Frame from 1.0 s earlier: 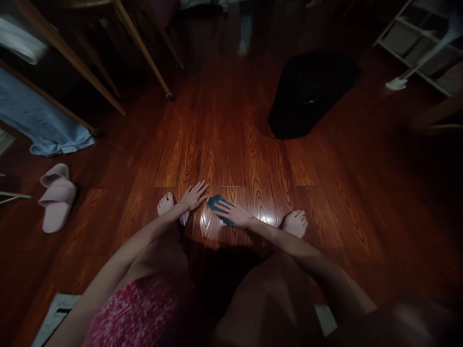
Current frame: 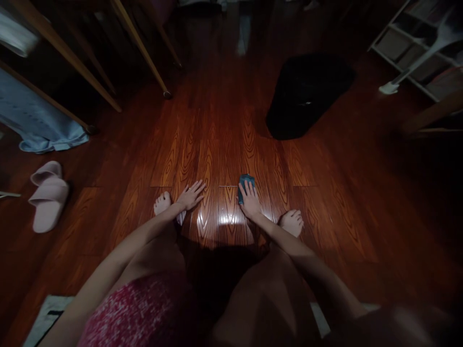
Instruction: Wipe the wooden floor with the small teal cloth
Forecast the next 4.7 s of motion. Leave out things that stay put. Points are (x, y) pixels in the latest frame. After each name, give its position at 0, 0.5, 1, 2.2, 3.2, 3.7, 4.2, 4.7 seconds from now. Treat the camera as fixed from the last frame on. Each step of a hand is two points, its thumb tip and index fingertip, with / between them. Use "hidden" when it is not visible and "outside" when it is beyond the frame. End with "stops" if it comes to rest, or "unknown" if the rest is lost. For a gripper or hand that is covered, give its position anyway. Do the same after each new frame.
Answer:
small teal cloth: (246, 187) (232, 193) (219, 207) (223, 206) (237, 191) (227, 198) (224, 201) (222, 204)
right hand: (238, 201)/(238, 184) (233, 209)/(225, 192) (227, 223)/(213, 209) (230, 222)/(217, 207) (236, 210)/(229, 192) (232, 214)/(221, 200) (231, 216)/(219, 203) (230, 218)/(217, 205)

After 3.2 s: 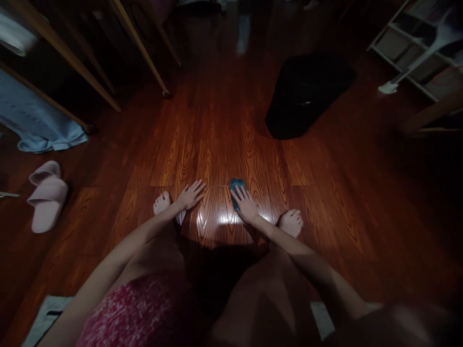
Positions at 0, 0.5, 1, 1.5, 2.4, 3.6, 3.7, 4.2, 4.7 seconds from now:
small teal cloth: (237, 191) (227, 198) (224, 201) (222, 203) (228, 200) stops
right hand: (236, 210)/(229, 191) (232, 214)/(221, 199) (231, 215)/(219, 202) (230, 218)/(217, 205) (233, 217)/(223, 201) (231, 219)/(220, 204) (228, 220)/(217, 207) (230, 219)/(220, 204) (230, 218)/(220, 204)

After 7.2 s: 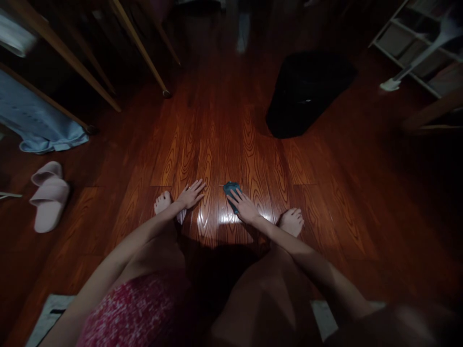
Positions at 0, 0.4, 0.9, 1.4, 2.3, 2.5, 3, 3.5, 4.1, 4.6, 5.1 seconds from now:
small teal cloth: (233, 195) (230, 199) (250, 187) (231, 194) (281, 171) (300, 175) (285, 176) (237, 181) (239, 183) (247, 181) (240, 186)
right hand: (237, 211)/(227, 196) (234, 215)/(223, 200) (243, 203)/(241, 184) (237, 209)/(225, 195) (271, 180)/(275, 168) (289, 182)/(297, 171) (271, 181)/(280, 170) (238, 195)/(231, 179) (236, 199)/(232, 182) (238, 195)/(239, 180) (233, 200)/(232, 185)

